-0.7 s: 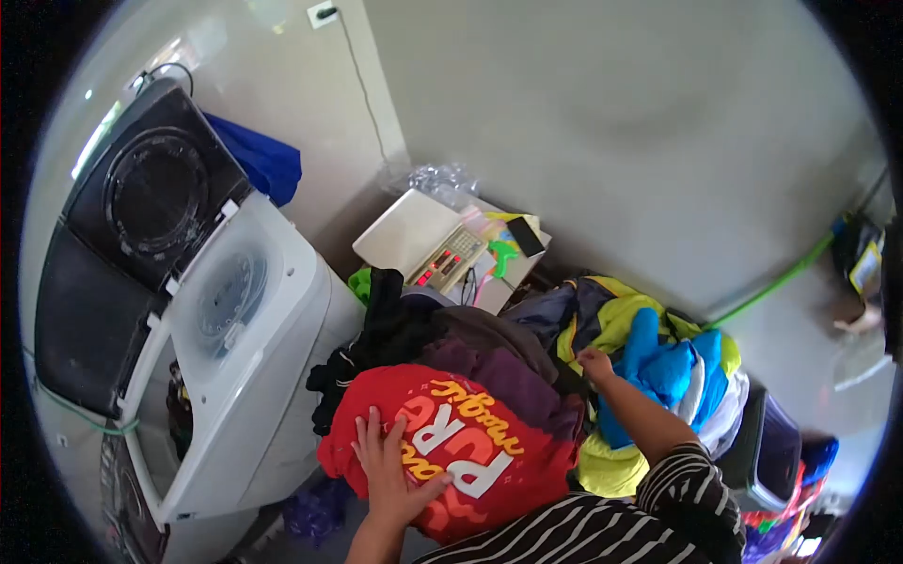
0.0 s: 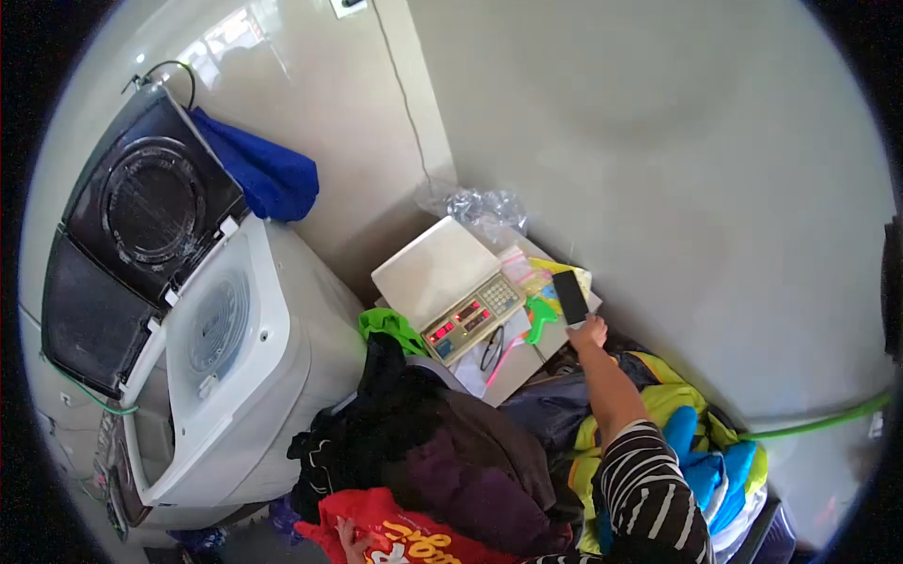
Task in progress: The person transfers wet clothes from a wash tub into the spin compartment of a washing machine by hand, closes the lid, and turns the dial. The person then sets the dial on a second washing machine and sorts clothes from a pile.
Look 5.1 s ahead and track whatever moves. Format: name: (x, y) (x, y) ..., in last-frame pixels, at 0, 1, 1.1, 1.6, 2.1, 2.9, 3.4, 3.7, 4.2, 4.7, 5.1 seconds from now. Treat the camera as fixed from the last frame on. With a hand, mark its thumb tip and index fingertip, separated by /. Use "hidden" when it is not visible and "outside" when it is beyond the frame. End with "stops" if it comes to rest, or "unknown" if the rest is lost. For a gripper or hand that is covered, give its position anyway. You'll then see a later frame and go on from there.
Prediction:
left hand: outside/(365, 534) (364, 538)/(393, 549) (370, 537)/(393, 541) outside/(379, 528) (390, 557)/(373, 527) outside/(329, 534) (362, 556)/(358, 538) (366, 555)/(361, 541) (353, 547)/(344, 533) (357, 555)/(344, 536) (355, 551)/(336, 532)
right hand: (571, 328)/(588, 320) (559, 302)/(586, 291) (559, 301)/(586, 290) (560, 304)/(588, 291) (545, 447)/(545, 433) (542, 505)/(541, 493) (499, 433)/(515, 415) (467, 509)/(472, 486) (503, 478)/(512, 459) (556, 526)/(570, 516) (555, 521)/(571, 511)

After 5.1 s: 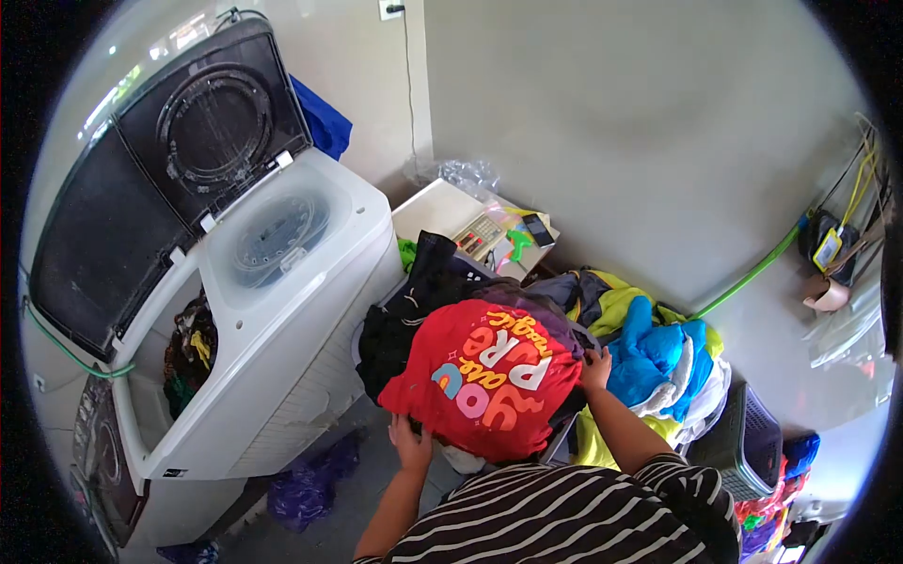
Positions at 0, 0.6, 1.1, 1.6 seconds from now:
left hand: (423, 429)/(404, 410) (453, 450)/(445, 449) (453, 450)/(443, 447) (470, 458)/(465, 456)
right hand: (578, 357)/(586, 349) (595, 342)/(604, 340) (593, 362)/(596, 356) (597, 359)/(596, 353)

